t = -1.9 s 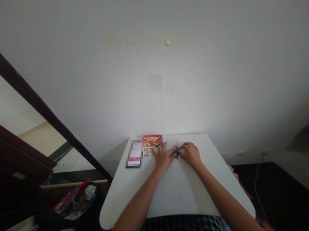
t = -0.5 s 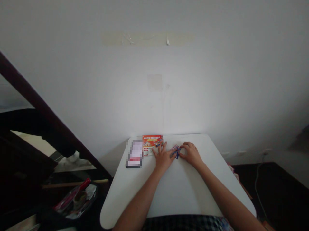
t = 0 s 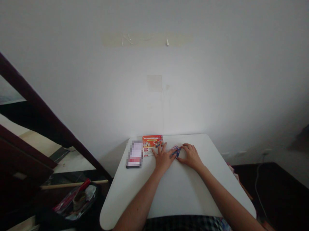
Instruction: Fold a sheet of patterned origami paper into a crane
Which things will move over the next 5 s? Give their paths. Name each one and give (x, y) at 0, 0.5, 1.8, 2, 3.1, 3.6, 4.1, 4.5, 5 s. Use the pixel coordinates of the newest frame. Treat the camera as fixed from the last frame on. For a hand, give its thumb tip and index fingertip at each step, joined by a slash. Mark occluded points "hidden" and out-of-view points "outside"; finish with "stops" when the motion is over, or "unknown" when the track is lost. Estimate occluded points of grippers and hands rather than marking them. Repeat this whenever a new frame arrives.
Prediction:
left hand: (176, 155)/(176, 149) (175, 155)/(172, 148) (173, 155)/(172, 155) stops
right hand: (179, 158)/(180, 147) (180, 154)/(179, 150) (179, 158)/(178, 156) (179, 157)/(178, 157) (179, 155)/(180, 154) (178, 154)/(179, 153) stops

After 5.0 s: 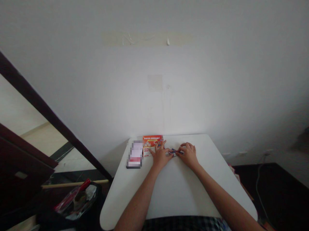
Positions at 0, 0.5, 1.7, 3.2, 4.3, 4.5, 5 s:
right hand: (177, 153)/(178, 152) (177, 152)/(177, 151) (177, 151)/(177, 148) (177, 148)/(178, 147) (178, 146)/(178, 146) (178, 148)/(177, 147) (178, 155)/(177, 147)

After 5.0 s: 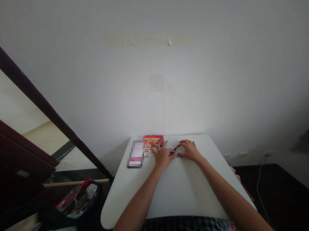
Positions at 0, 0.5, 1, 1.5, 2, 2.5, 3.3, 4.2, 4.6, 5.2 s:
right hand: (179, 155)/(178, 147) (178, 155)/(178, 147) (179, 156)/(178, 147) (180, 157)/(179, 149) (180, 150)/(180, 148) (181, 147)/(180, 147) (180, 147)/(179, 147) (180, 158)/(179, 148) (179, 158)/(178, 150) (180, 156)/(179, 154)

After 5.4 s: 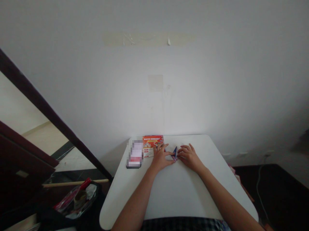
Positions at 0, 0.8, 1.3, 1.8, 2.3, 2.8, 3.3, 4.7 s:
left hand: (175, 161)/(174, 155) (176, 160)/(174, 155) (174, 156)/(173, 155) (174, 156)/(173, 153) (175, 155)/(174, 154) (175, 155)/(174, 153) (175, 154)/(174, 153) (173, 156)/(172, 152)

